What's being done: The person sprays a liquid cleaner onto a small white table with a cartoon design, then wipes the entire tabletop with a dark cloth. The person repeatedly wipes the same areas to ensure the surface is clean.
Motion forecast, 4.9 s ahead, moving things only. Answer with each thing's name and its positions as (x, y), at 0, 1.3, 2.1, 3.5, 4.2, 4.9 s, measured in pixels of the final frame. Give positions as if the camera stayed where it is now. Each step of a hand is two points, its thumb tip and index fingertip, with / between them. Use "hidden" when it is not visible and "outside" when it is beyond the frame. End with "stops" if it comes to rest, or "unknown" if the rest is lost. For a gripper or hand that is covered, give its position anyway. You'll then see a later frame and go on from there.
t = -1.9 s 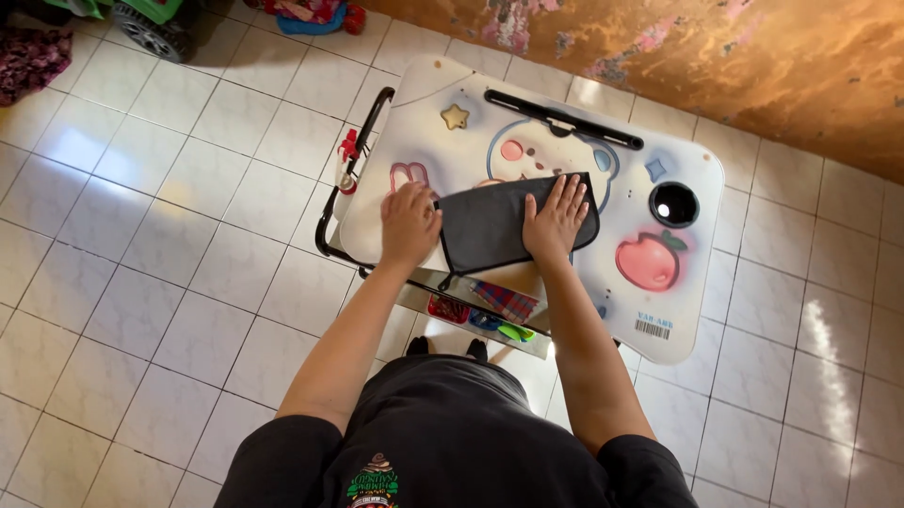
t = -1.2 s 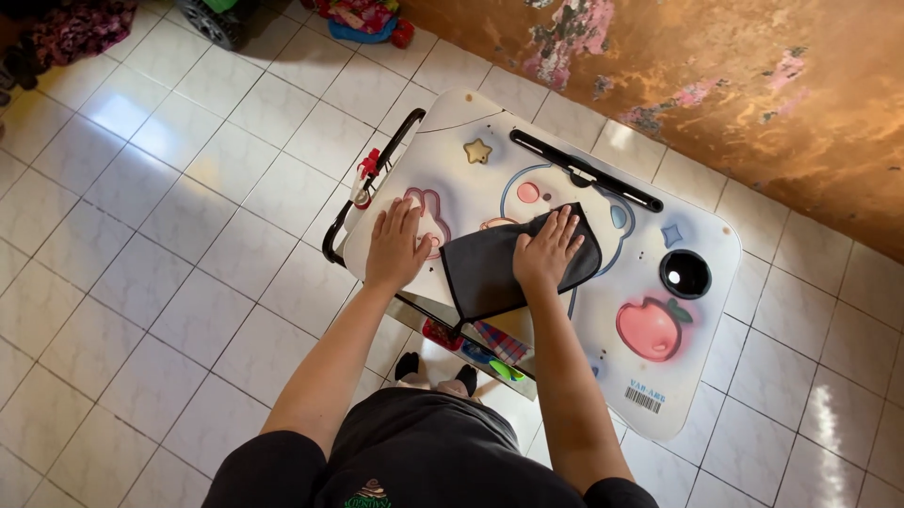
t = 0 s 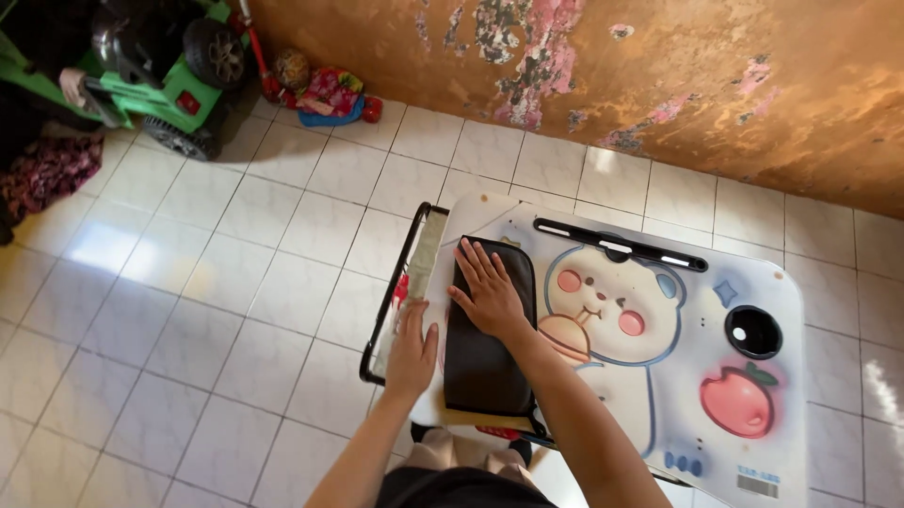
dark folded cloth: (490, 325) (467, 305) (490, 273) (504, 275) (536, 318) (471, 319)
right hand: (448, 290)/(455, 251) (429, 269)/(428, 232) (467, 229)/(478, 194) (477, 231)/(490, 197) (516, 269)/(536, 235) (435, 282)/(442, 244)

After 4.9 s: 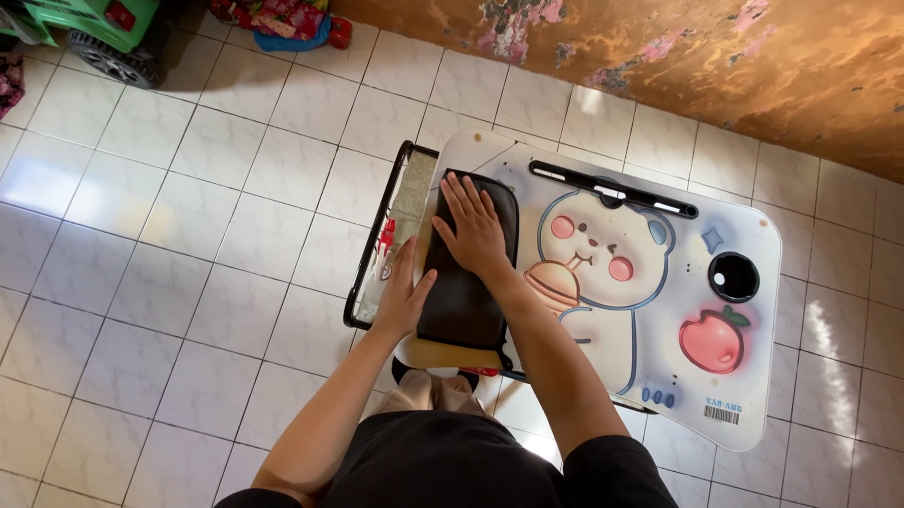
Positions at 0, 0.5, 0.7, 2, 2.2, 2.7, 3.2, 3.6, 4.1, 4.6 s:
dark folded cloth: (469, 260) (533, 266) (560, 273) (452, 283) (485, 283) (543, 324) (457, 316) (454, 311) (526, 319) (530, 346)
left hand: (436, 273)/(415, 236) (429, 269)/(412, 238) (422, 276)/(407, 241) (406, 285)/(407, 261) (408, 290)/(406, 263) (402, 287)/(410, 265) (384, 283)/(408, 269) (390, 283)/(404, 271) (389, 311)/(403, 286) (375, 317)/(408, 284)
right hand: (434, 221)/(442, 181) (510, 219)/(529, 183) (543, 223)/(567, 191) (417, 243)/(424, 204) (460, 239)/(474, 201) (519, 284)/(537, 249) (411, 307)/(412, 267) (415, 290)/(419, 249) (505, 285)/(524, 252) (490, 337)/(499, 300)

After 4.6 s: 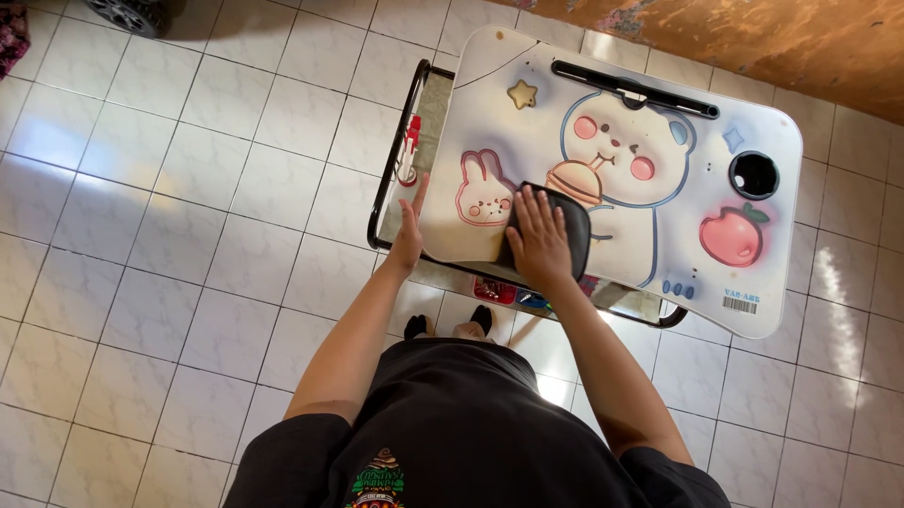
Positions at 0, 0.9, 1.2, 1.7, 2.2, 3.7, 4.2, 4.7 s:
dark folded cloth: (547, 237) (494, 215) (546, 233) (520, 238) (469, 223) (513, 246) (472, 242) (517, 222)
left hand: (397, 200)/(426, 175) (419, 203)/(422, 181) (400, 210)/(420, 184) (407, 209)/(420, 181) (415, 212)/(415, 183) (514, 257)/(489, 223) (465, 243)/(452, 212) (510, 221)/(505, 184)
right hand: (507, 231)/(515, 195) (461, 202)/(473, 165) (511, 216)/(530, 183) (479, 229)/(496, 195) (422, 219)/(433, 177) (554, 235)/(561, 212) (501, 242)/(492, 209) (535, 214)/(543, 180)

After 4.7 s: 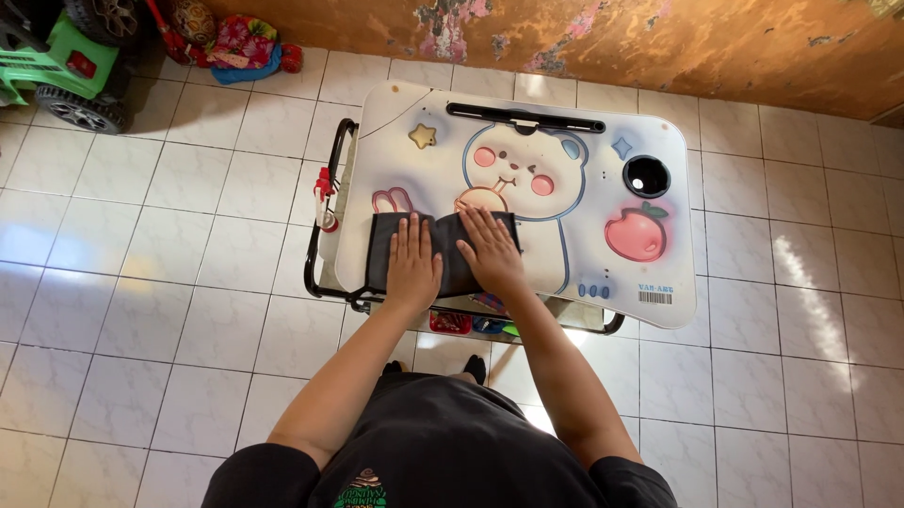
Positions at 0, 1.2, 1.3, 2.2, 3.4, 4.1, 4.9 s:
dark folded cloth: (444, 254) (467, 262) (464, 252) (519, 202) (479, 213) (478, 158) (508, 164)
left hand: (438, 254)/(426, 221) (459, 259)/(461, 228) (456, 252)/(459, 221) (504, 203)/(502, 169) (472, 212)/(472, 179) (470, 158)/(474, 125) (502, 167)/(507, 134)
right hand: (458, 244)/(461, 213) (470, 264)/(470, 230) (468, 255)/(467, 221) (537, 202)/(544, 171) (484, 212)/(479, 176) (483, 156)/(487, 123) (514, 164)/(522, 137)

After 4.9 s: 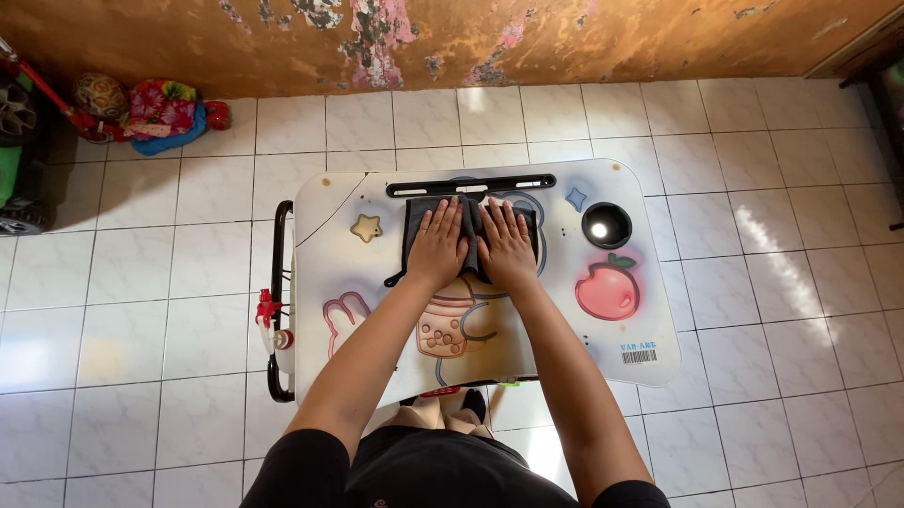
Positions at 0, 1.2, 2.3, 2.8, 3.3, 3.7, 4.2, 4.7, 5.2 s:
dark folded cloth: (470, 238) (475, 306) (528, 227) (535, 227) (537, 229) (545, 238) (555, 262) (559, 284) (557, 293)
left hand: (465, 241)/(462, 206) (471, 308)/(467, 272) (524, 229)/(516, 196) (527, 230)/(520, 196) (534, 234)/(524, 202) (540, 243)/(535, 209) (551, 269)/(546, 234) (555, 288)/(549, 256) (547, 299)/(539, 265)
right hand: (477, 239)/(479, 207) (483, 309)/(484, 274) (539, 224)/(533, 193) (546, 207)/(540, 185) (548, 227)/(546, 198) (554, 240)/(559, 208) (563, 265)/(570, 232) (567, 286)/(569, 250) (566, 290)/(568, 254)

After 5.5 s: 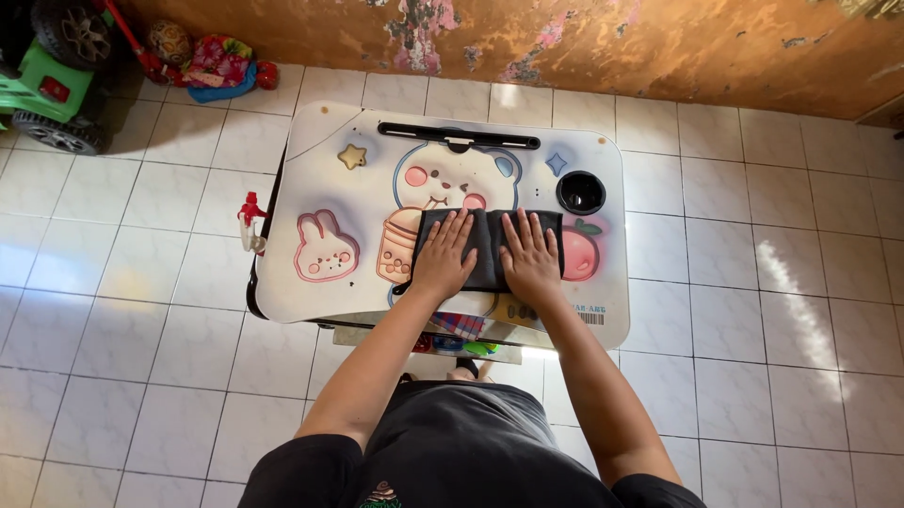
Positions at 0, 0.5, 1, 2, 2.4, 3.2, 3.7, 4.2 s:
dark folded cloth: (489, 250) (440, 256) (441, 241) (501, 260) (482, 290) (483, 291) (538, 281) (556, 270)
left hand: (475, 253)/(473, 217) (433, 258)/(430, 222) (437, 243)/(434, 212) (492, 262)/(494, 227) (475, 292)/(480, 262) (475, 294)/(478, 261) (528, 287)/(530, 253) (544, 273)/(540, 235)
right hand: (500, 250)/(505, 216) (446, 256)/(453, 222) (448, 242)/(447, 209) (507, 261)/(518, 231) (487, 290)/(496, 258) (484, 291)/(486, 261) (542, 280)/(549, 250) (567, 264)/(576, 235)

